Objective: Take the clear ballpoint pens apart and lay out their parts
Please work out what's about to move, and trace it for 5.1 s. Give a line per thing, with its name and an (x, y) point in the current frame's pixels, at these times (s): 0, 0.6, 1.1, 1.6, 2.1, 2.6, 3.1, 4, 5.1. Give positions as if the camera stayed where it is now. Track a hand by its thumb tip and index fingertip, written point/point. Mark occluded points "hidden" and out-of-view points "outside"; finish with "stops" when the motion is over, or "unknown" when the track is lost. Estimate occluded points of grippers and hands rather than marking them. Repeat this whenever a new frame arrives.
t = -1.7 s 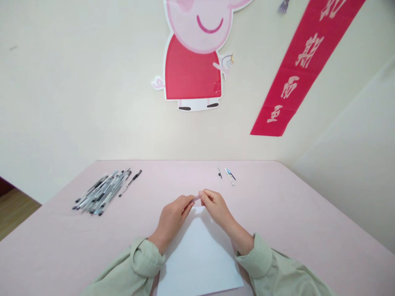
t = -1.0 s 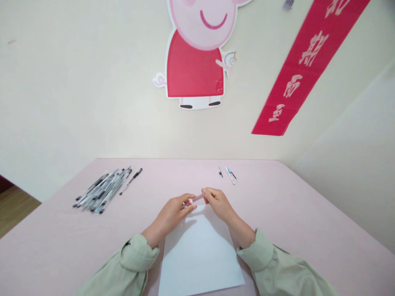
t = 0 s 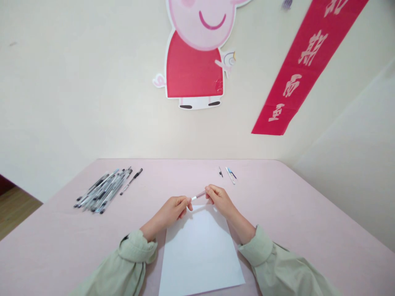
white pen barrel with pink tip: (193, 199) (191, 198) (186, 201) (188, 200) (187, 200) (187, 195) (187, 202) (184, 198) (192, 199)
pink pen barrel section: (201, 194) (199, 194) (198, 195) (201, 195) (202, 193) (208, 187) (208, 188) hidden (207, 170)
short black ink refill: hidden hidden hidden (195, 197) (195, 195) (201, 189) (196, 195) (193, 189) (198, 181)
left hand: (192, 199)/(192, 211) (190, 199)/(190, 205) (190, 201)/(189, 204) (190, 200)/(189, 206) (189, 200)/(190, 205) (186, 200)/(192, 195) (189, 202)/(189, 209) (187, 197)/(186, 205) (191, 199)/(190, 208)
right hand: (206, 187)/(207, 198) (204, 189)/(204, 195) (202, 193)/(200, 192) (203, 194)/(201, 192) (204, 193)/(202, 190) (213, 184)/(211, 185) (209, 186)/(207, 188) unknown

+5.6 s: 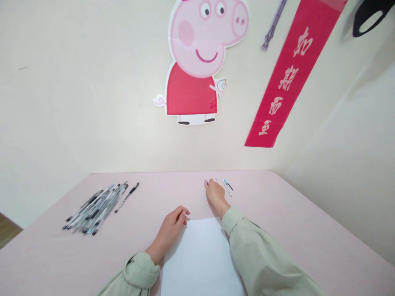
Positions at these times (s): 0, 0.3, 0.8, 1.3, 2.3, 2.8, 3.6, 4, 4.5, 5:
white pen barrel with pink tip: (185, 218) (180, 221) (186, 209) (192, 208) (190, 211) (207, 189) stops
clear pen barrel with black grip: (127, 198) (127, 198) (127, 198) (127, 198) (127, 198) (127, 198) (127, 198) (127, 198) (138, 195) (193, 207)
clear pen cap with black clip: (136, 186) (136, 186) (136, 186) (136, 186) (136, 186) (136, 186) (136, 186) (136, 186) (145, 190) (197, 200)
left hand: (186, 212)/(189, 215) (182, 204)/(184, 205) (180, 205)/(178, 206) (188, 212)/(188, 211) (191, 211)/(191, 208) (189, 210)/(189, 215) (185, 209)/(187, 212) (147, 196)/(149, 191) (141, 198)/(144, 195) (196, 210)/(197, 211)
right hand: (206, 182)/(207, 186) (201, 198)/(199, 198) (192, 216)/(192, 213) (199, 204)/(197, 202) (193, 215)/(191, 215) (210, 196)/(209, 194) (191, 213)/(187, 210) (189, 221)/(185, 223) (188, 220)/(185, 222) (199, 200)/(196, 206)

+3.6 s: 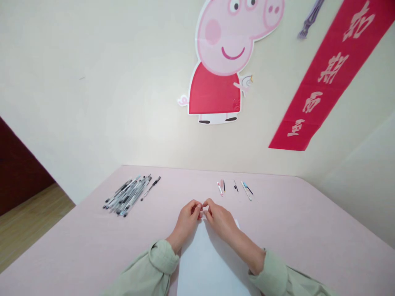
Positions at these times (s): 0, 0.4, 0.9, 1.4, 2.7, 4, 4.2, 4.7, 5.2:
clear pen barrel with black grip: (151, 189) (151, 189) (161, 187) (212, 206) (212, 231) (208, 230) (207, 230) (208, 229) (211, 230)
clear pen cap with black clip: (159, 179) (159, 179) (166, 183) (215, 198) (215, 208) (210, 177) (208, 177) (211, 179) (211, 179)
left hand: (203, 205)/(204, 209) (168, 189)/(170, 185) (162, 189)/(165, 187) (213, 208)/(215, 210) (213, 206)/(219, 218) (212, 205)/(216, 218) (211, 206)/(216, 217) (212, 209)/(215, 217) (218, 210)/(218, 218)
right hand: (208, 210)/(204, 207) (206, 218)/(202, 219) (205, 217)/(202, 218) (217, 198)/(213, 204) (217, 198)/(212, 205) (208, 179)/(212, 175) (208, 178)/(211, 176) (214, 205)/(215, 212) (216, 206)/(216, 209)

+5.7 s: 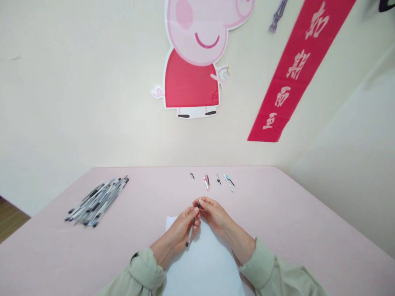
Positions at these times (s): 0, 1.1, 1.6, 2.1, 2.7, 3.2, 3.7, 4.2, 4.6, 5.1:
clear pen barrel with black grip: (193, 225) (192, 210) (195, 199) (195, 200) (198, 196) (193, 202) (199, 200) (199, 187) (190, 183) (190, 184)
long black ink refill: hidden hidden hidden hidden hidden hidden (163, 192) (165, 194) (166, 195) (178, 202)
left hand: (199, 207)/(200, 212) (189, 195)/(190, 196) (183, 195)/(182, 193) (182, 195)/(180, 195) (177, 194)/(175, 194) (178, 194)/(176, 195) (155, 190)/(155, 190) (157, 190)/(157, 191) (158, 189)/(158, 192) (171, 193)/(171, 197)
right hand: (199, 201)/(196, 204) (191, 209)/(190, 210) (203, 196)/(202, 204) (203, 198)/(204, 203) (205, 196)/(203, 200) (199, 204)/(198, 206) (205, 202)/(203, 205) (205, 188)/(204, 190) (193, 185)/(193, 184) (184, 210)/(184, 211)

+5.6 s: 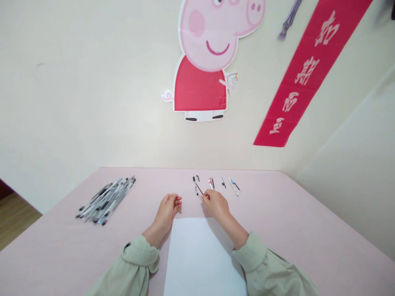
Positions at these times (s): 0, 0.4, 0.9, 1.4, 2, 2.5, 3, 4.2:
left hand: (177, 193)/(177, 196) (176, 193)/(177, 196) (175, 189)/(185, 196) (178, 191)/(181, 196) (178, 194)/(182, 198) (159, 200)/(162, 198) (123, 198)/(121, 196) (203, 211)/(202, 227)
right hand: (203, 196)/(203, 200) (201, 187)/(202, 188) (181, 207)/(176, 204) (200, 188)/(197, 188) (191, 222)/(185, 219) (190, 227)/(184, 229) (191, 227)/(183, 229) (200, 205)/(192, 212)

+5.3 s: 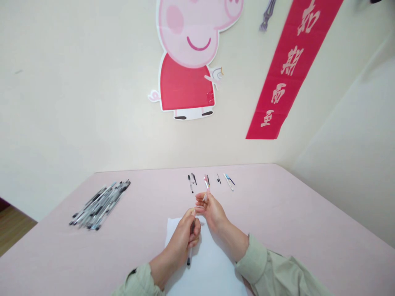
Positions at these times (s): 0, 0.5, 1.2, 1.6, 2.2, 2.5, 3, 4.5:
clear pen with black end plug: (191, 243) (190, 243) (190, 246) (189, 244) (181, 214) (187, 200) (188, 202) (179, 198)
left hand: (196, 211)/(201, 215) (195, 210)/(199, 215) (196, 212)/(199, 216) (196, 212)/(198, 216) (175, 196)/(178, 194) (176, 195)/(180, 193) (178, 197)/(181, 195) (183, 199)/(186, 197)
right hand: (208, 190)/(199, 197) (198, 194)/(194, 193) (180, 184)/(176, 181) (185, 180)/(181, 176) (182, 220)/(182, 222) (194, 203)/(191, 210) (194, 204)/(190, 212) (196, 200)/(196, 209)

